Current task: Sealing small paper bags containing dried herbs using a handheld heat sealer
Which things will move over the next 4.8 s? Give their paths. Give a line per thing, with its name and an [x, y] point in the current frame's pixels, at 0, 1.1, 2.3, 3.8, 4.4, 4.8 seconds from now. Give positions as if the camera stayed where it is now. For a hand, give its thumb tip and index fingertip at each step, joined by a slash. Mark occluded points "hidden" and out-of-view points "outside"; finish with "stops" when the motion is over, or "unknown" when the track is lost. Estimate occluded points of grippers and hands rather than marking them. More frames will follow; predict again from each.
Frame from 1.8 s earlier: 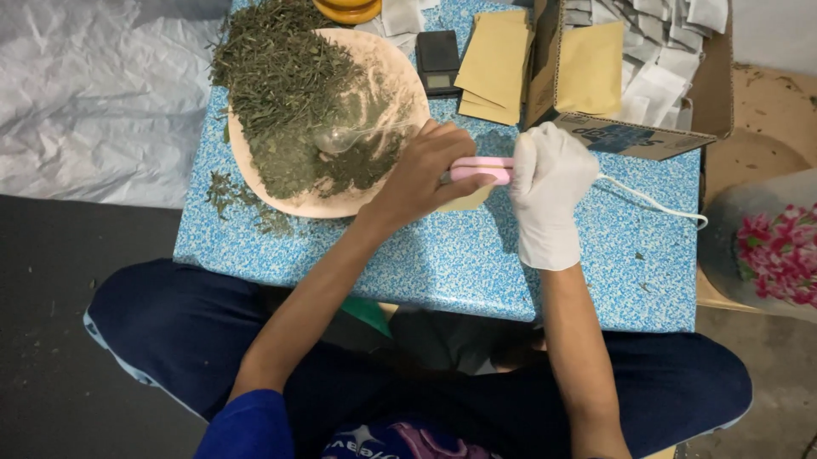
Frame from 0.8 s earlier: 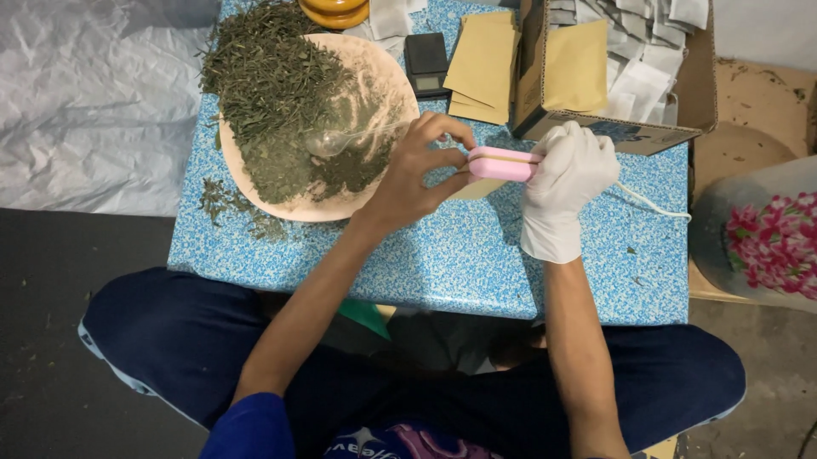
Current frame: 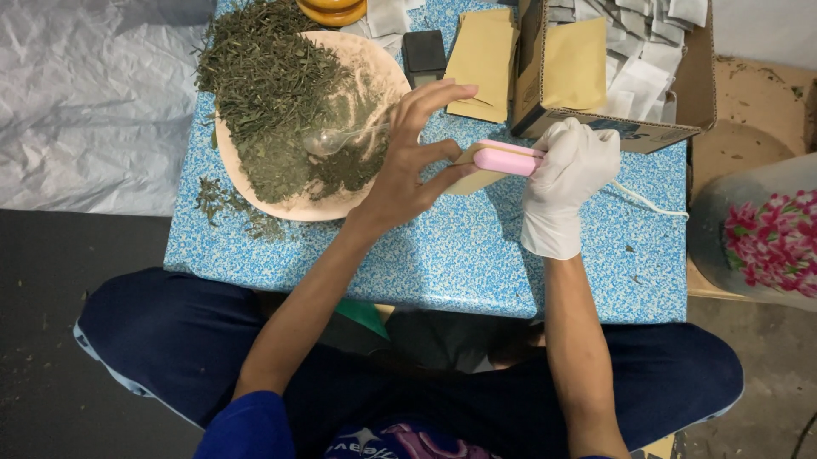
pink handheld heat sealer: [517, 159] [531, 157] [522, 159] [477, 154] [477, 152] [483, 148]
small tan paper bag: [475, 175] [470, 163] [454, 146] [457, 154] [457, 151] [464, 144]
left hand: [480, 167]/[465, 170] [470, 155]/[455, 158] [439, 134]/[436, 130] [442, 148]/[440, 146] [432, 153]/[443, 152] [441, 147]/[452, 147]
right hand: [569, 139]/[545, 156] [560, 156]/[554, 151] [463, 174]/[530, 124] [438, 193]/[487, 132] [435, 183]/[493, 145] [442, 173]/[495, 142]

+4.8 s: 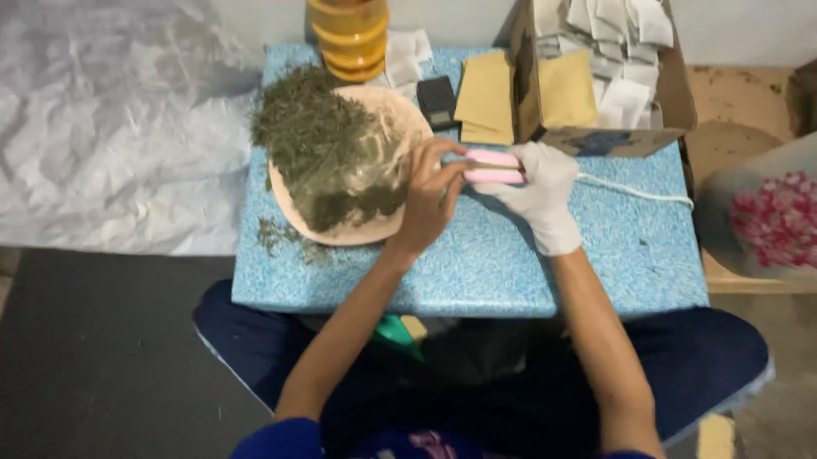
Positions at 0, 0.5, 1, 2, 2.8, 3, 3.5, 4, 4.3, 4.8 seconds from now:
pink handheld heat sealer: [500, 167] [506, 170] [505, 156] [499, 170] [498, 169] [498, 170] [524, 157] [529, 154] [533, 153] [539, 151]
small tan paper bag: [484, 166] [492, 170] [490, 157] hidden [489, 192] [488, 194] [503, 177] [508, 170] [507, 168] [504, 163]
left hand: [464, 170]/[474, 169] [470, 179]/[475, 173] [514, 175]/[492, 124] [512, 176]/[483, 171] [511, 171]/[484, 172] [510, 173]/[484, 171] [504, 167]/[505, 163] [517, 159]/[506, 162] [516, 161]/[505, 169] [512, 160]/[496, 171]
right hand: [467, 191]/[510, 161] [477, 193]/[511, 169] [492, 170]/[515, 150] [521, 147]/[527, 159] [516, 156]/[525, 161] [517, 154]/[526, 165] [533, 145]/[549, 157] [557, 135]/[548, 152] [571, 135]/[557, 156] [577, 132]/[562, 152]

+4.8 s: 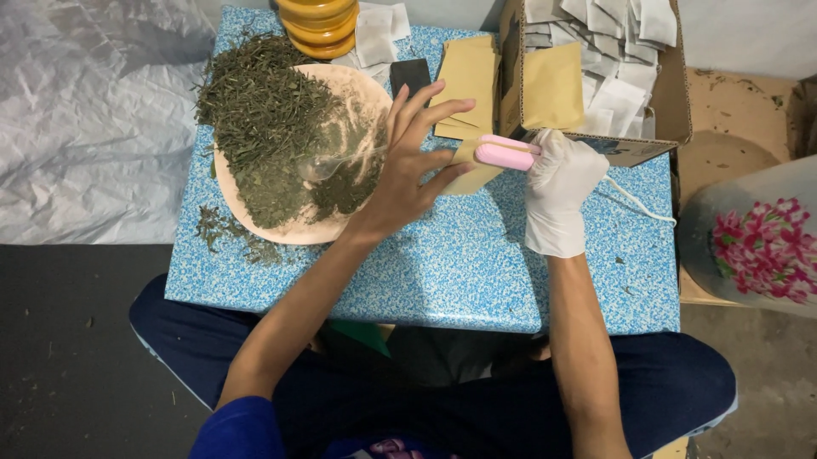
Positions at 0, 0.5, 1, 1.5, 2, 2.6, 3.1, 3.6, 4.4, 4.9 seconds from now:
pink handheld heat sealer: [514, 154] [523, 151] [536, 147] [572, 132] [536, 136] [499, 148] [488, 156] [489, 159] [473, 167] [473, 164]
small tan paper bag: [468, 170] [467, 166] [465, 162] [433, 140] [446, 151] [456, 161] [457, 173] [457, 174] [445, 194] [443, 192]
left hand: [476, 168]/[459, 178] [473, 165]/[456, 173] [460, 155]/[444, 165] [415, 122]/[409, 144] [431, 132]/[429, 140] [440, 145]/[446, 148] [453, 156]/[450, 160] [454, 159]/[458, 151] [462, 177]/[458, 170] [461, 173]/[455, 165]
right hand: [556, 138]/[541, 158] [567, 136]/[543, 154] [585, 129]/[552, 145] [613, 121]/[577, 133] [503, 175]/[544, 115] [464, 161]/[496, 145] [451, 164]/[494, 159] [460, 162]/[493, 158] [459, 174]/[482, 169] [455, 174]/[476, 162]

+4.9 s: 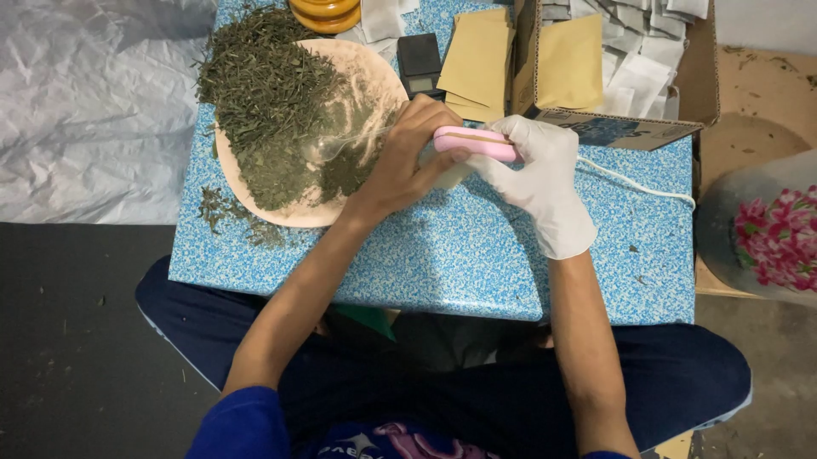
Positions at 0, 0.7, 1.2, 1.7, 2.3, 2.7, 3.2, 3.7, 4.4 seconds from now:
pink handheld heat sealer: [483, 144] [488, 146] [482, 145] [489, 133] [492, 132] stops
small tan paper bag: [451, 173] [457, 171] [452, 172] [454, 157] [452, 152] [453, 152] [453, 150] [453, 147] [448, 136]
left hand: [469, 153]/[464, 144] [466, 154]/[467, 144] [465, 154]/[462, 146] [468, 147]/[464, 130] [462, 135]/[451, 132] [458, 131]/[453, 137] [457, 132]/[450, 142] [453, 129]/[448, 136] [448, 121]/[443, 134]
right hand: [464, 155]/[486, 142] [510, 178]/[625, 69] [463, 167]/[473, 131] [473, 152]/[495, 130] [474, 144]/[497, 145] [475, 143]/[495, 143] [476, 147]/[495, 138] [475, 147]/[494, 142] [480, 144]/[501, 144]

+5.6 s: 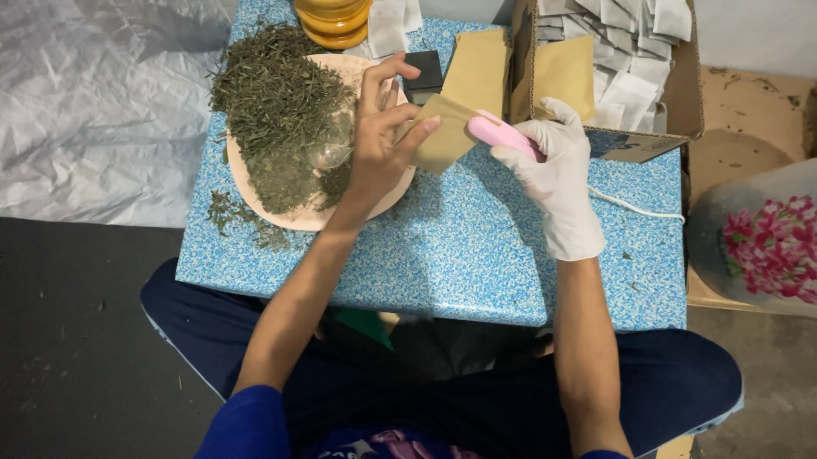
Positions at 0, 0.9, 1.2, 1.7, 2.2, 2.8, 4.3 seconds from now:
pink handheld heat sealer: [509, 139] [563, 110] [523, 131] [506, 139] [494, 147] stops
small tan paper bag: [443, 134] [438, 130] [456, 155] [456, 152] [455, 162] [453, 168] [448, 161]
left hand: [438, 119]/[425, 140] [427, 115]/[431, 119] [448, 135]/[454, 133] [443, 132]/[457, 134] [448, 140]/[463, 145] [464, 154]/[462, 148] [456, 142]/[461, 145]
right hand: [496, 153]/[512, 153] [544, 127]/[553, 109] [498, 143]/[511, 119] [467, 159]/[497, 107] [454, 168]/[483, 139] [464, 155]/[475, 136] [474, 151]/[485, 136]

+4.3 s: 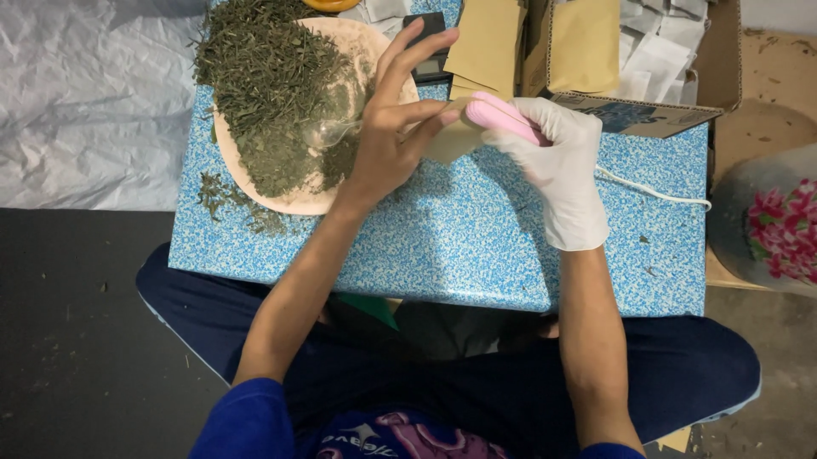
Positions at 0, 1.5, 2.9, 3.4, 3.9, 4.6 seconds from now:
pink handheld heat sealer: [508, 121] [473, 156] [484, 171] stops
small tan paper bag: [453, 135] [406, 92] [456, 92] [498, 62] [598, 27] [600, 32]
left hand: [463, 114]/[468, 117] [390, 70]/[399, 82] [461, 115]/[451, 97] [473, 116]/[457, 46] [562, 105]/[562, 30] [583, 85]/[574, 46]
right hand: [483, 124]/[495, 106] [438, 179]/[482, 170] [468, 122]/[494, 94] [507, 108]/[516, 65] [613, 75]/[640, 15] [620, 53]/[614, 26]

